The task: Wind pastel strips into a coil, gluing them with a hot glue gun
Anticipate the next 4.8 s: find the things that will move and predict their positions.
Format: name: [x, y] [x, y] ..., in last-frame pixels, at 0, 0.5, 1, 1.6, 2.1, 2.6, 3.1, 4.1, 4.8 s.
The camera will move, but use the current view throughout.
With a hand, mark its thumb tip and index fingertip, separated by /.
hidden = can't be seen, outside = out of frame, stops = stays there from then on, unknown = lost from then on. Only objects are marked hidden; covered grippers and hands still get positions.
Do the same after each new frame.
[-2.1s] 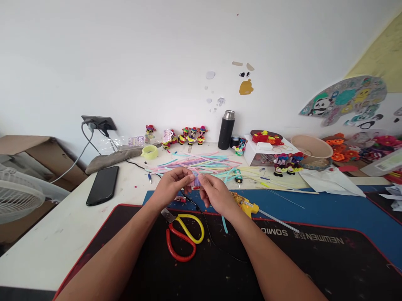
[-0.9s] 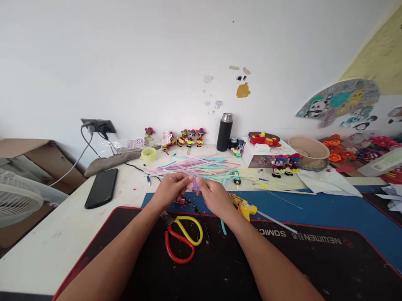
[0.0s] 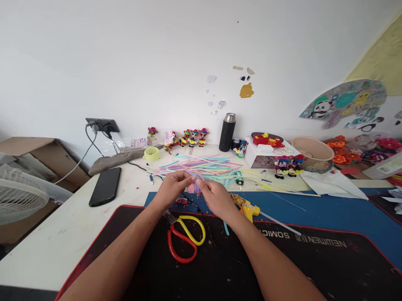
pink and purple pipe-cleaner coil: [195, 184] [199, 179] [198, 179] [197, 180] [196, 176] [197, 176] [197, 174] [197, 177] [197, 179]
left hand: [199, 177]/[192, 184] [196, 176]/[197, 172] [200, 181]/[199, 176] stops
right hand: [197, 178]/[198, 195] [203, 171]/[205, 190] [203, 172]/[203, 190] [203, 172]/[204, 193] [204, 172]/[199, 189] [204, 172]/[197, 187] [205, 170]/[196, 185] [201, 174]/[202, 185] [200, 174]/[203, 188]

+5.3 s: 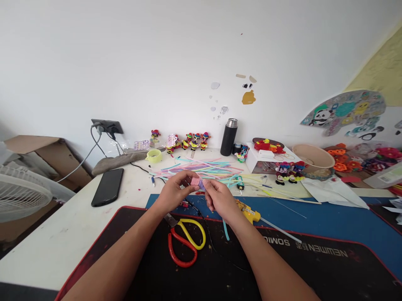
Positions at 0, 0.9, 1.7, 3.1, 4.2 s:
pink and purple pipe-cleaner coil: [198, 183] [195, 183] [188, 185] [178, 181] [178, 201]
black desk mat with red trim: [216, 265] [216, 265] [219, 264] [203, 230] [205, 241]
left hand: [200, 186]/[198, 179] [190, 168]/[192, 162] [157, 198]/[153, 199] [160, 175]/[155, 179] [122, 181]/[110, 180]
right hand: [202, 178]/[204, 192] [197, 182]/[199, 194] [189, 189]/[189, 188] [180, 184]/[180, 184] [179, 204]/[182, 202]

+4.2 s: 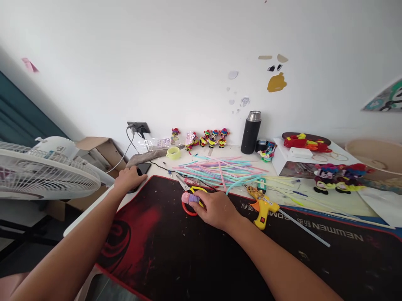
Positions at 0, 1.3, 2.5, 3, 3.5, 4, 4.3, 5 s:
pink and purple pipe-cleaner coil: [190, 199] [201, 182] [204, 176] [204, 177] [206, 177] [204, 173] [203, 173] [207, 180]
left hand: [146, 174]/[138, 173] [192, 180]/[195, 174] [204, 177]/[209, 172] [203, 178]/[207, 173] [204, 177]/[208, 173] [205, 174]/[208, 174] [202, 173]/[206, 174] [206, 176]/[207, 184]
right hand: [191, 202]/[195, 200] [201, 185]/[201, 187] [207, 176]/[209, 190] [207, 177]/[207, 188] [206, 178]/[209, 190] [206, 179]/[206, 187] [213, 174]/[212, 178] [213, 178]/[213, 179]

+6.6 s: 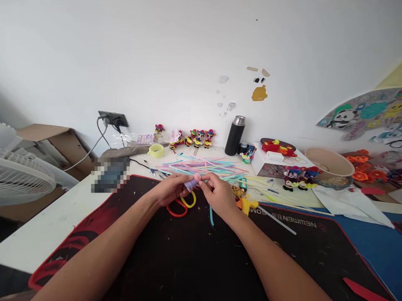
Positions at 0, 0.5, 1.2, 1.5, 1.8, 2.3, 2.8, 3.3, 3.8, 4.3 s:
left hand: [195, 177]/[194, 184] [196, 178]/[195, 184] [196, 177]/[196, 176] [197, 178]/[198, 177] [193, 172]/[197, 175] [194, 175]/[198, 176] [192, 183]/[193, 185] [193, 180]/[194, 180] [190, 174]/[193, 169] [193, 176]/[195, 171]
right hand: [200, 181]/[200, 182] [201, 182]/[200, 184] [194, 182]/[193, 186] [193, 183]/[193, 188] [192, 184]/[193, 190] [191, 184]/[193, 192] [188, 189]/[191, 195] [190, 186]/[189, 193] [194, 182]/[191, 188] [195, 182]/[195, 188]

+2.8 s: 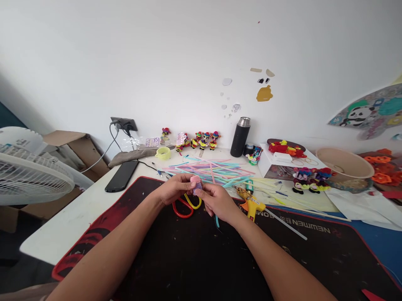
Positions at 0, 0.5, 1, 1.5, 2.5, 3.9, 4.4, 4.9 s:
pink and purple pipe-cleaner coil: [197, 184] [197, 181] [195, 177] [197, 177] [197, 174] [200, 180] [198, 179] [198, 183]
left hand: [197, 185]/[199, 187] [198, 182]/[199, 181] [195, 176]/[198, 171] [198, 178]/[200, 173] [198, 174]/[197, 172] [203, 181]/[201, 177] [201, 177]/[202, 177] [199, 181]/[203, 180]
right hand: [193, 191]/[197, 196] [195, 188]/[195, 194] [199, 184]/[196, 189] [200, 183]/[201, 190] [202, 181]/[202, 182] [200, 185]/[203, 191] [201, 183]/[202, 191] [199, 186]/[200, 196]

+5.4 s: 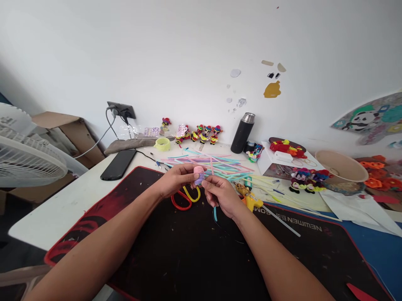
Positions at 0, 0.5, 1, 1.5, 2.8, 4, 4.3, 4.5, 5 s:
left hand: [201, 175]/[206, 171] [201, 174]/[203, 165] [203, 177]/[205, 168] [204, 170]/[205, 165] [205, 169]/[207, 167] [197, 175]/[200, 175] [198, 180]/[201, 177] [195, 180]/[200, 174] [197, 174]/[201, 169]

